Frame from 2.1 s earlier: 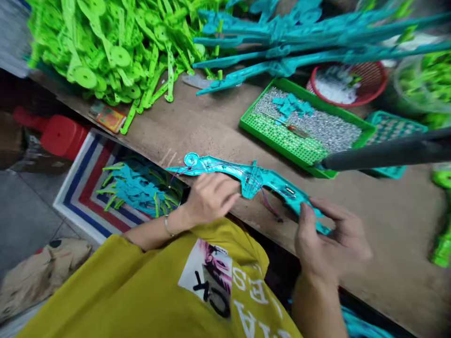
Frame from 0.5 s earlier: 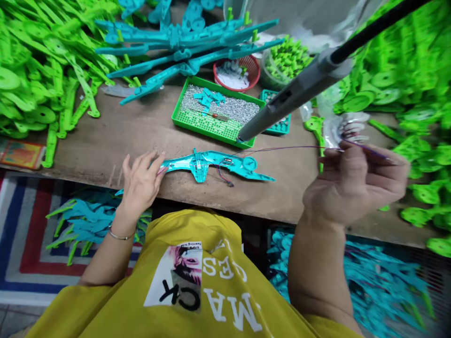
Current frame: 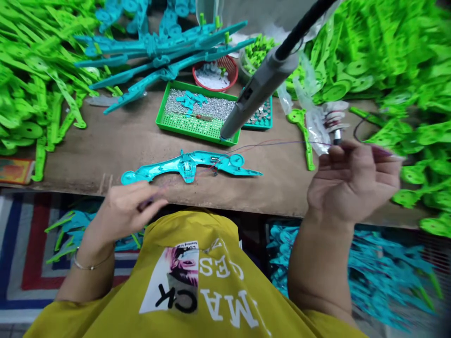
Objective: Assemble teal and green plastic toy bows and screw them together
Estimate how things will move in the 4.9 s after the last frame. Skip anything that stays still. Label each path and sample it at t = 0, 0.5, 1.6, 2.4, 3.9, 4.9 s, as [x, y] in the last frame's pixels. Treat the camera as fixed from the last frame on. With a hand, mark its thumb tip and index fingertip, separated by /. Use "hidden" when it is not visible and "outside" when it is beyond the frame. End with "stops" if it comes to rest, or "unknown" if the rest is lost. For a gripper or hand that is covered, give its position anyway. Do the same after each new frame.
teal plastic bow half: [186, 166] [186, 166] [186, 166] [185, 166] [203, 168] [200, 173]
thin red and blue wire: [296, 143] [239, 181] [190, 178] [209, 160] [223, 170] [215, 173]
left hand: [167, 202]/[171, 191] [267, 249]/[256, 228] [181, 176]/[186, 177] [186, 183]/[177, 154] [198, 162]/[197, 172] [198, 179]/[196, 191]
right hand: [354, 145]/[369, 151] [220, 144]/[212, 124] [196, 184]/[193, 174] [208, 159]/[206, 162] [223, 171]/[221, 174] [218, 171]/[216, 175]

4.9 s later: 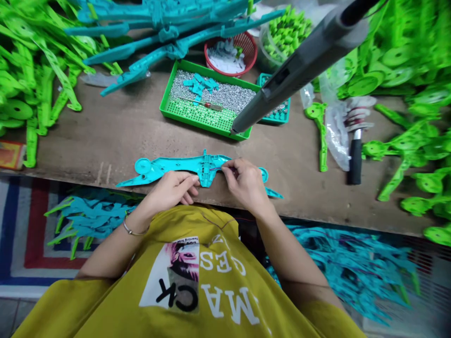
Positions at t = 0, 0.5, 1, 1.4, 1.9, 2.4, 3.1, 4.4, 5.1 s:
thin red and blue wire: [221, 168] [220, 169] [216, 169] [208, 168] [212, 168] [207, 169] [199, 168] [197, 174] [199, 175]
left hand: [204, 175]/[200, 187] [200, 172]/[199, 171] [195, 166]/[197, 167] [190, 168]/[196, 168] [188, 170]/[193, 172] [187, 166]/[190, 167] [189, 164]/[191, 163] [189, 178]/[192, 177] [190, 178]/[194, 176]
right hand: [226, 167]/[223, 170] [223, 168]/[220, 171] [225, 171]/[216, 167] [215, 173]/[206, 168] [221, 170]/[214, 166] [216, 170]/[209, 170] [215, 172]/[209, 167] [215, 173]/[214, 166] [216, 172]/[212, 162]

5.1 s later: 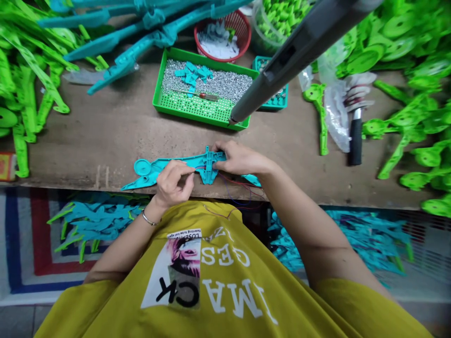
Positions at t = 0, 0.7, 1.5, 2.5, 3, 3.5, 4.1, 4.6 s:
teal plastic bow half: [207, 165] [207, 166] [212, 162] [207, 160] [208, 160] [218, 159] stops
thin red and blue wire: [200, 170] [199, 170] [178, 153] [156, 147] [164, 144] [175, 147] [179, 146] [180, 146]
green plastic bow limb: [48, 82] [48, 82] [48, 82] [48, 82] [48, 82] [38, 75] [107, 145] [120, 154]
left hand: [191, 175]/[195, 172] [190, 174]/[194, 172] [154, 153]/[155, 154] [150, 169]/[151, 169] [122, 166]/[123, 159] [66, 104]/[48, 93] [81, 151]/[99, 158] [120, 158]/[130, 136]
right hand: [216, 165]/[211, 156] [217, 165]/[210, 155] [223, 152]/[211, 144] [153, 164]/[155, 166] [161, 148]/[165, 152] [173, 148]/[175, 152] [177, 147]/[178, 150] [177, 147]/[178, 149]

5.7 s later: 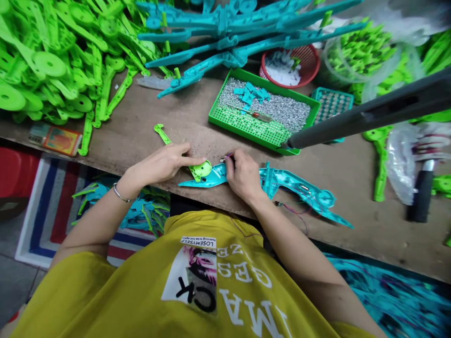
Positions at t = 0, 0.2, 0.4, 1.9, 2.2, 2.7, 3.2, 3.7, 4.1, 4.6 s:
thin red and blue wire: [227, 158] [227, 157] [227, 156] [183, 139] [184, 140] [187, 142] [186, 144] stops
left hand: [188, 161]/[206, 162] [195, 172]/[210, 162] [195, 168]/[210, 163] [199, 191]/[198, 177] [174, 167]/[166, 154] [181, 158]/[175, 147] [182, 156]/[179, 149] [184, 160]/[177, 148] [184, 159]/[177, 148] [189, 159]/[177, 151]
right hand: [227, 158]/[225, 161] [227, 158]/[225, 161] [228, 158]/[225, 161] [187, 154]/[191, 158] [186, 157]/[191, 160] [186, 158]/[190, 162] [188, 158]/[188, 163] [189, 160]/[188, 165] stops

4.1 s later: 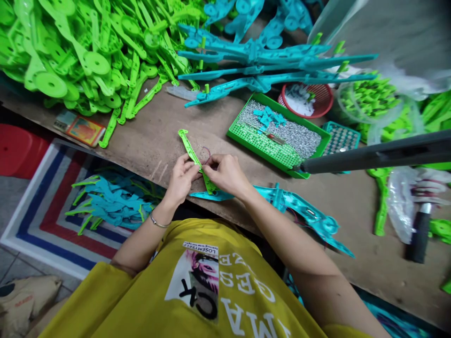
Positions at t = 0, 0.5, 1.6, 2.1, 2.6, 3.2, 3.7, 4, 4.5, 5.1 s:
teal plastic bow half: [276, 198] [276, 198] [276, 198] [276, 198] [276, 198] [276, 198] [276, 198] [276, 198] [284, 198] [290, 197]
thin red and blue wire: [205, 152] [205, 153] [191, 165] [196, 168] [199, 169] [201, 169] [201, 169] [191, 165] [200, 169] [205, 172]
left hand: [202, 165]/[195, 154] [206, 166]/[194, 156] [208, 168]/[196, 159] [205, 169]/[195, 160] [209, 169]/[194, 157] [209, 170]/[195, 157] [197, 169]/[195, 168] [223, 196]/[226, 177] [225, 200]/[227, 183] [229, 201]/[231, 185]
right hand: [206, 167]/[204, 172] [207, 169]/[204, 172] [205, 177]/[199, 175] [213, 182]/[207, 181] [217, 181]/[216, 182] [216, 186]/[212, 186] [226, 185]/[220, 186] [227, 185]/[220, 186] [233, 183]/[232, 185] [245, 189]/[237, 189]

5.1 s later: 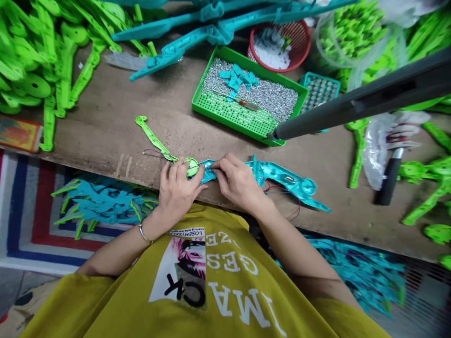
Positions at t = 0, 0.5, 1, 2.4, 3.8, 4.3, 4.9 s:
teal plastic bow half: [258, 172] [257, 170] [254, 172] [254, 160] [254, 160] [234, 164] [235, 165]
thin red and blue wire: [173, 160] [172, 160] [172, 160] [218, 160] [167, 151] [156, 141] [160, 143]
green plastic bow limb: [164, 150] [164, 151] [164, 151] [175, 149] [172, 149] stops
left hand: [204, 185]/[204, 167] [205, 191]/[207, 170] [203, 189]/[206, 169] [208, 192]/[201, 163] [209, 192]/[202, 164] [206, 190]/[202, 162] [209, 188]/[197, 156]
right hand: [217, 170]/[210, 171] [216, 167]/[212, 172] [230, 164]/[222, 166] [248, 155]/[238, 156] [169, 149]/[167, 150] [161, 139]/[148, 141] [167, 140]/[159, 145]

